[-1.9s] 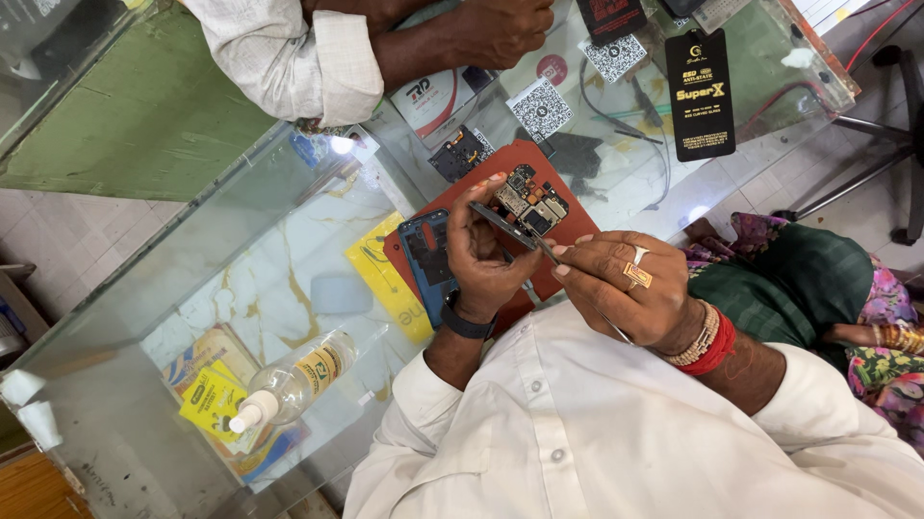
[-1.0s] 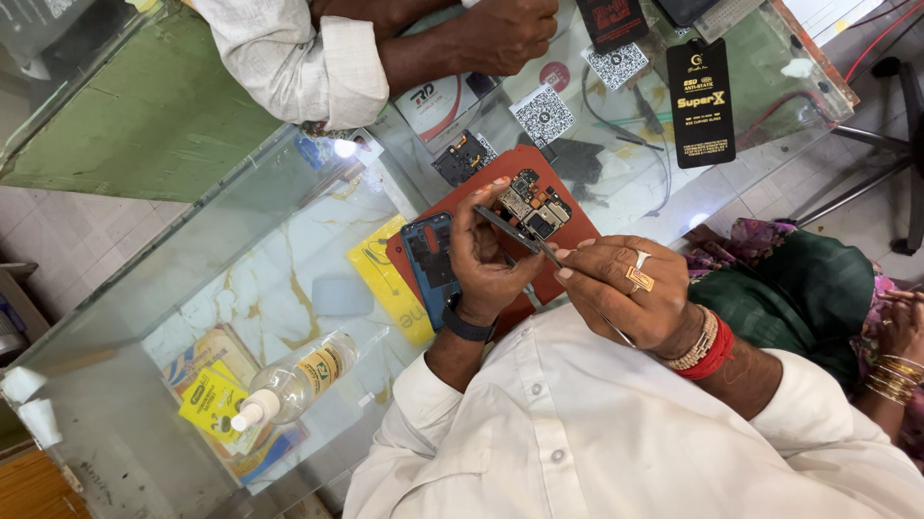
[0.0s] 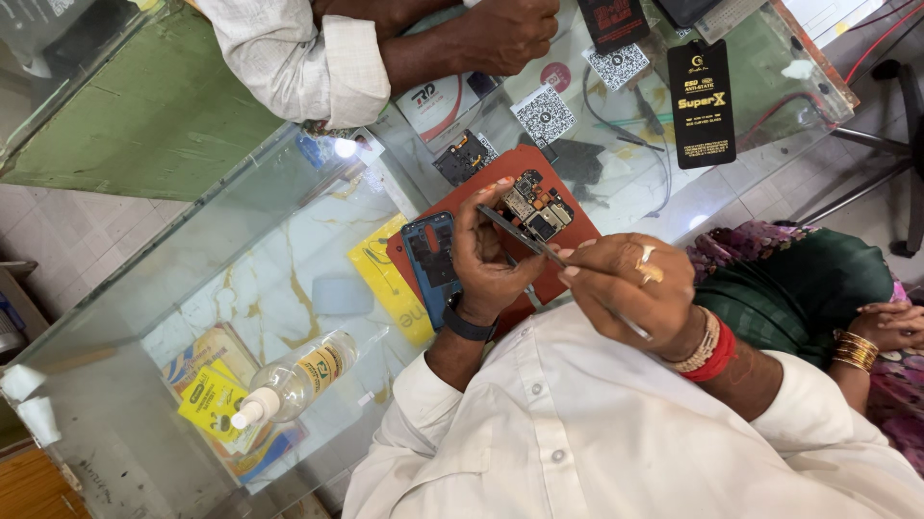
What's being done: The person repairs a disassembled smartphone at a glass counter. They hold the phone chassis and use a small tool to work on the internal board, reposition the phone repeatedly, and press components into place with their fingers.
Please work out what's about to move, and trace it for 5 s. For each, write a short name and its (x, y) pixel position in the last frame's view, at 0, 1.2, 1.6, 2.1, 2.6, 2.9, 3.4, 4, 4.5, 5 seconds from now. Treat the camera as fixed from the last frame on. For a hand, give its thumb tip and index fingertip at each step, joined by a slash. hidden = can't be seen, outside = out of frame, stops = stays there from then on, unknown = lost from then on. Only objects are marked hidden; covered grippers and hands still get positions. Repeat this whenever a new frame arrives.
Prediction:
opened smartphone with exposed circuit board: (517, 223) (526, 218) (528, 219) (532, 222) (532, 221) (533, 222) (535, 220) (540, 219) (551, 212) (549, 208)
metal tweezers: (592, 288) (609, 199) (611, 200) (614, 202) (615, 198) (617, 201) (620, 202) (629, 200) (644, 190) (657, 178)
left hand: (554, 250)/(489, 189) (556, 250)/(502, 181) (558, 251)/(504, 182) (560, 255)/(510, 186) (562, 255)/(512, 185) (562, 255)/(514, 184) (563, 253)/(515, 183) (567, 253)/(521, 180) (578, 243)/(531, 171) (578, 237)/(531, 165)
right hand: (570, 267)/(576, 266) (584, 226)/(593, 185) (587, 227)/(594, 190) (588, 227)/(595, 198) (589, 225)/(597, 197) (591, 227)/(597, 200) (591, 228)/(599, 200) (598, 227)/(609, 197) (615, 214)/(629, 180) (622, 200)/(641, 166)

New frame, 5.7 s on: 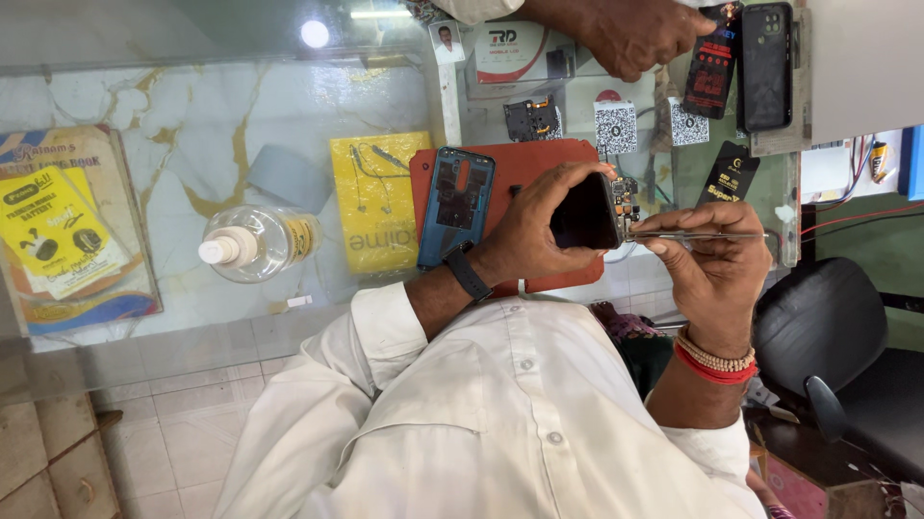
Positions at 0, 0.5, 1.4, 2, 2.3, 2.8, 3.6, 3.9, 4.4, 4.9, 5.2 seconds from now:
opened smartphone with exposed circuit board: (595, 213) (592, 214) (589, 216) (546, 200) (540, 203) (537, 206) (560, 235) (563, 237) (569, 204) stops
metal tweezers: (699, 235) (693, 238) (689, 240) (764, 241) (742, 235) (733, 230) (607, 220) (598, 223) (704, 206) (612, 253) (669, 249)
left hand: (599, 249)/(606, 165) (596, 251)/(605, 169) (593, 251)/(602, 169) (549, 199)/(554, 124) (522, 186)/(546, 126) (516, 182)/(544, 128) (557, 224)/(582, 175) (564, 232)/(588, 180) (571, 238)/(578, 152) (569, 242)/(574, 150) (566, 244)/(578, 154)
right hand: (655, 237)/(690, 219) (650, 241)/(684, 223) (647, 241)/(678, 225) (731, 233)/(771, 235) (720, 228)/(749, 226) (710, 222)/(730, 224) (591, 229)/(593, 205) (582, 239)/(593, 217) (704, 217)/(682, 197) (600, 246)/(596, 238) (638, 244)/(638, 236)

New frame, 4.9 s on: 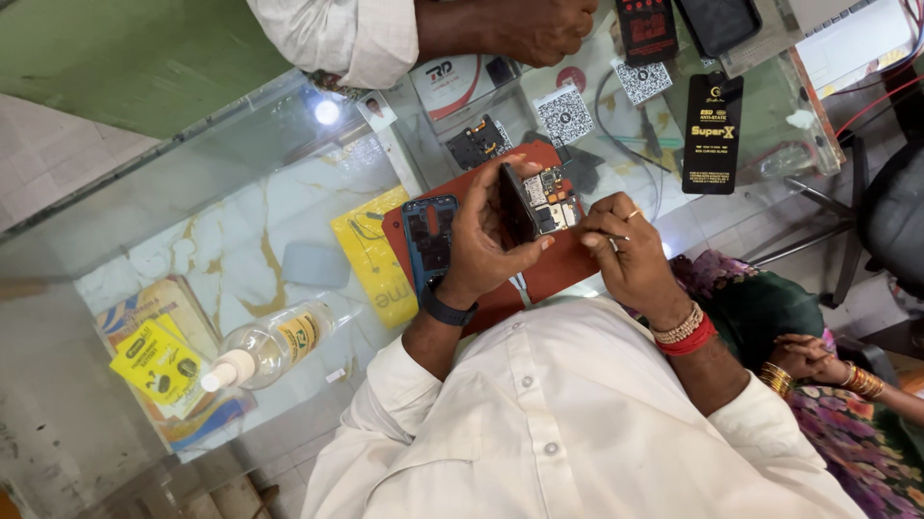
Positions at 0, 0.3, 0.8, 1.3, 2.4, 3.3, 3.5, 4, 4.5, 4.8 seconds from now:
metal tweezers: (603, 235) (653, 216) (635, 218) (615, 225) (609, 227) (609, 226) (609, 227) (608, 228) (608, 233) (614, 234)
left hand: (549, 242)/(517, 157) (549, 245)/(522, 159) (551, 257)/(534, 171) (544, 256)/(528, 171) (544, 255)/(528, 170) (544, 257)/(529, 173) (544, 257)/(529, 173) (547, 258)/(529, 174) stops
right hand: (588, 233)/(584, 226) (620, 220)/(617, 213) (597, 239)/(592, 226) (575, 246)/(576, 231) (571, 248)/(573, 234) (573, 245)/(574, 233) stops

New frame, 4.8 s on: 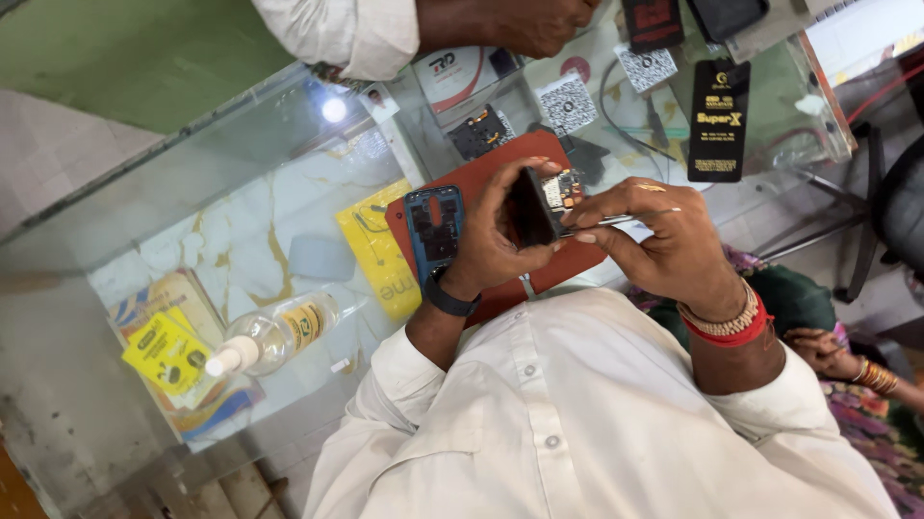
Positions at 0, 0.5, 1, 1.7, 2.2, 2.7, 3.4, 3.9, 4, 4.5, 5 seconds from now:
metal tweezers: (618, 219) (636, 214) (639, 214) (633, 217) (634, 218) (631, 220) (620, 222) stops

